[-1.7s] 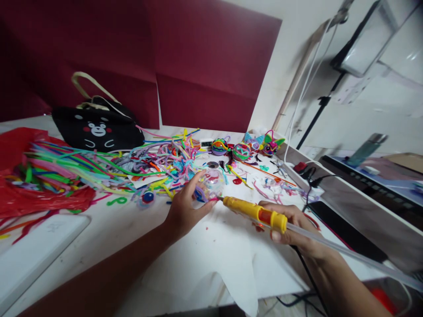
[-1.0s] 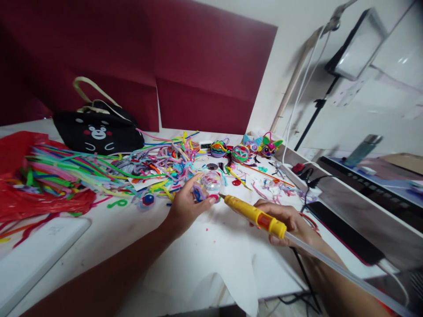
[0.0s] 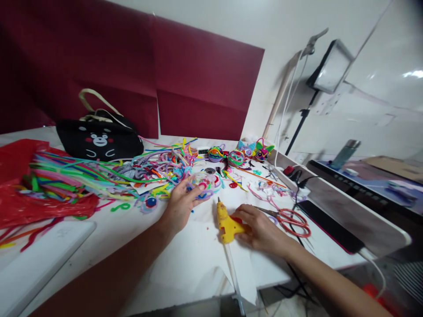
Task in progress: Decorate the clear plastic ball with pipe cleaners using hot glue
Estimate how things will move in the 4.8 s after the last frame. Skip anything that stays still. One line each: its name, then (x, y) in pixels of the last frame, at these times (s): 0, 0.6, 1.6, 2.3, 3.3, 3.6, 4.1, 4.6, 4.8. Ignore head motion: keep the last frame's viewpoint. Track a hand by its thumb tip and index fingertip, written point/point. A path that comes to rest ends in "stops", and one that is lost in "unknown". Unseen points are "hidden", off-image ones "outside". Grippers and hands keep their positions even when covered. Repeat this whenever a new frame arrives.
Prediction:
clear plastic ball with pink nose and blue zigzag: (204, 185) (207, 187) (210, 190) (210, 191) (210, 193) stops
left hand: (208, 186)/(201, 177) (212, 189)/(202, 175) (217, 195)/(206, 178) (218, 197)/(207, 179) (218, 198)/(205, 182) (218, 198)/(205, 182) (218, 199)/(206, 182) (219, 199)/(208, 181) (219, 198)/(213, 183)
right hand: (238, 235)/(230, 220) (212, 190)/(215, 176) (214, 190)/(216, 180) (215, 194)/(218, 182) stops

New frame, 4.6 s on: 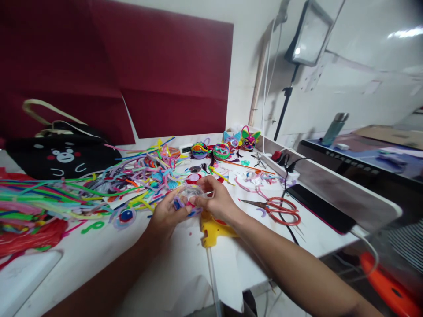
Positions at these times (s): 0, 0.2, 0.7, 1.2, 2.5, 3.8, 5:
left hand: (194, 205)/(186, 184) (193, 203)/(190, 186) (188, 199)/(188, 185) (185, 195)/(188, 184) (189, 209)/(182, 179) (192, 208)/(180, 178) (189, 205)/(182, 182)
right hand: (191, 200)/(197, 186) (190, 198)/(196, 186) (190, 201)/(190, 181) (189, 215)/(185, 179) (195, 216)/(189, 172) (192, 213)/(190, 171) (193, 210)/(188, 177)

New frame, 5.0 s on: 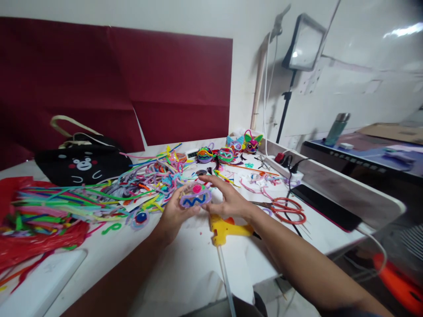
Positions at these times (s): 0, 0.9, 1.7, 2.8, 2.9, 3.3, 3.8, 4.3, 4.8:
left hand: (200, 205)/(192, 184) (196, 200)/(193, 186) (196, 202)/(182, 181) (198, 213)/(187, 180) (197, 214)/(187, 179) (180, 188)/(184, 182) (183, 190)/(186, 184) (200, 214)/(191, 183) (199, 216)/(195, 190)
right hand: (204, 209)/(198, 179) (205, 202)/(199, 187) (207, 186)/(207, 183) (209, 187)/(205, 181) (209, 187)/(206, 181) (210, 186)/(207, 182) (208, 188)/(207, 183) (209, 190)/(206, 188) (216, 197)/(204, 195)

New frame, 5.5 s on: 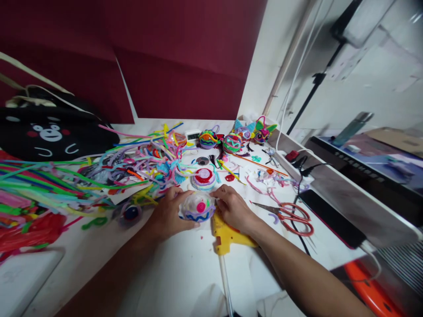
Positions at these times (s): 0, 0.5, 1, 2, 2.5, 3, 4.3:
left hand: (195, 224)/(192, 194) (189, 215)/(188, 191) (188, 217)/(192, 194) (186, 214)/(192, 191) (179, 195)/(184, 192) (166, 186)/(171, 181) (167, 184)/(177, 176)
right hand: (222, 205)/(208, 197) (219, 207)/(209, 204) (212, 244)/(218, 244) (245, 208)/(234, 210) (247, 206)/(243, 209) (257, 202)/(259, 213) (245, 211)/(239, 214)

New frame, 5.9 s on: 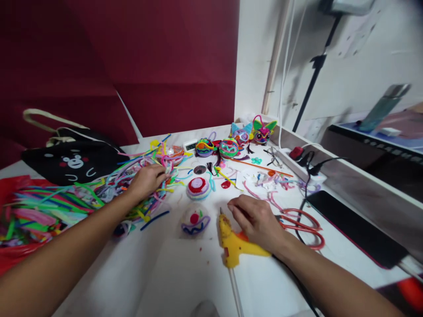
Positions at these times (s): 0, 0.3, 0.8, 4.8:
pale green pipe cleaner: hidden (151, 163) (148, 162) (195, 263)
left hand: (169, 174)/(163, 180) (163, 174)/(157, 182) (161, 181)/(167, 183) (145, 279)/(186, 253)
right hand: (233, 207)/(230, 212) (233, 207)/(230, 212) (232, 210)/(228, 215) (222, 273)/(202, 262)

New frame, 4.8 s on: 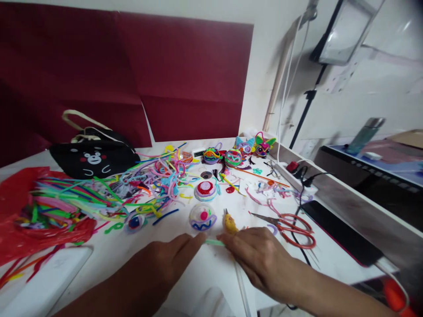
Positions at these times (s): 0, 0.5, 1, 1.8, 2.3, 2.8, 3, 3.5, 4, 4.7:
clear plastic ball with pink nose and blue zigzag: (202, 217) (202, 217) (202, 217) (203, 216) (203, 216) (202, 209) (199, 199) (205, 183) (206, 164) (208, 163)
pale green pipe cleaner: (213, 242) (202, 224) (204, 189) (207, 197) (204, 196) (201, 191) (200, 174) (214, 160) (246, 169) (246, 153)
right hand: (235, 251)/(219, 242) (236, 231)/(223, 223) (226, 202)/(230, 215) (217, 224)/(209, 199) (219, 220)/(209, 200) (216, 214)/(205, 190) (214, 207)/(206, 180) (220, 191)/(215, 164) (225, 159)/(224, 162) (231, 145)/(227, 150)

